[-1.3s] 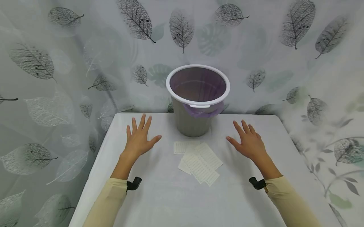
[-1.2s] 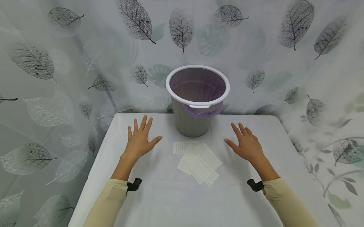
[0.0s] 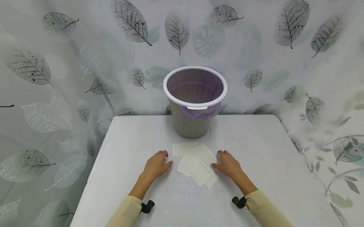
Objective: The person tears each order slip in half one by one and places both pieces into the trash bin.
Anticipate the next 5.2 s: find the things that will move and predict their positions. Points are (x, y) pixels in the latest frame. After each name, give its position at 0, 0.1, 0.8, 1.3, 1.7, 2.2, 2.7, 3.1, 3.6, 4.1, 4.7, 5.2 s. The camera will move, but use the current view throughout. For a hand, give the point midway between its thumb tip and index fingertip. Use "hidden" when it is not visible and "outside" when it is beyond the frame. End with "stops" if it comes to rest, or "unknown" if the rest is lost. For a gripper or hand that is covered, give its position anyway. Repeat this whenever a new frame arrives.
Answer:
white printed order slip: (206, 157) (206, 157) (206, 155) (197, 160) (196, 164) (196, 165) (196, 168) (197, 169) (198, 168) (198, 167) stops
left hand: (171, 161) (172, 163) (178, 161) (190, 151) (193, 159) (196, 161) (199, 165) (199, 164) (198, 163) stops
right hand: (217, 160) (217, 163) (218, 156) (211, 156) (204, 160) (200, 161) (198, 164) (198, 163) (199, 162) (201, 161) (203, 158) (203, 158)

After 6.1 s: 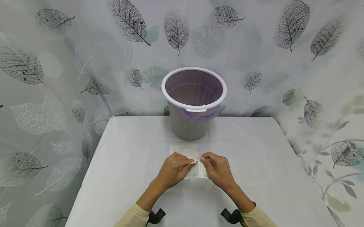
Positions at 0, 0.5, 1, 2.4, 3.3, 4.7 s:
white printed order slip: (198, 170) (198, 170) (199, 170) (206, 169) (218, 151) (213, 105)
half piece of white order slip: hidden hidden hidden hidden (184, 149) (181, 100)
left hand: (195, 164) (196, 165) (197, 165) (197, 166) (184, 143) (179, 95)
right hand: (202, 160) (203, 160) (204, 161) (208, 159) (221, 142) (215, 95)

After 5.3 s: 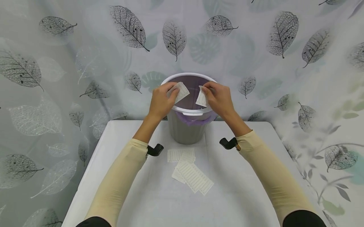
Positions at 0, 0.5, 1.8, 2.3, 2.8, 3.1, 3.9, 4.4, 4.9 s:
left hand: (180, 88) (185, 87) (177, 92) (171, 100) (171, 113) (173, 123) (175, 143) (178, 156) (179, 161)
right hand: (204, 88) (199, 87) (206, 91) (209, 106) (206, 123) (205, 132) (205, 149) (201, 162) (199, 174)

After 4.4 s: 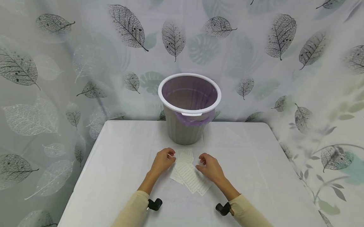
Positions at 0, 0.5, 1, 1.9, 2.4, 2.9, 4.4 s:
white printed order slip: (196, 178) (195, 179) (196, 178) (189, 163) (190, 166) (192, 172) (192, 172)
left hand: (176, 156) (177, 161) (178, 161) (183, 154) (191, 160) (195, 165) (193, 164)
right hand: (200, 163) (197, 174) (200, 174) (199, 163) (196, 165) stops

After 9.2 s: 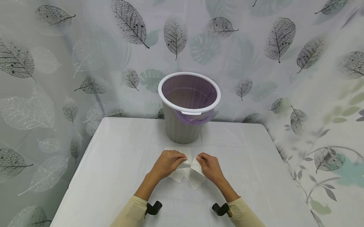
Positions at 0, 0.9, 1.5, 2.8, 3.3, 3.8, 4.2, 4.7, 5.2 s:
white printed order slip: (196, 167) (200, 146) (203, 123) (198, 93) (194, 97) hidden hidden hidden hidden
half piece of white order slip: hidden (177, 146) (177, 121) (182, 92) (179, 95) hidden hidden hidden hidden
left hand: (188, 160) (179, 136) (176, 112) (179, 86) (177, 89) (177, 94) (176, 107) (181, 132) (182, 143)
right hand: (198, 159) (203, 138) (208, 113) (204, 84) (198, 90) (199, 95) (201, 110) (197, 137) (194, 150)

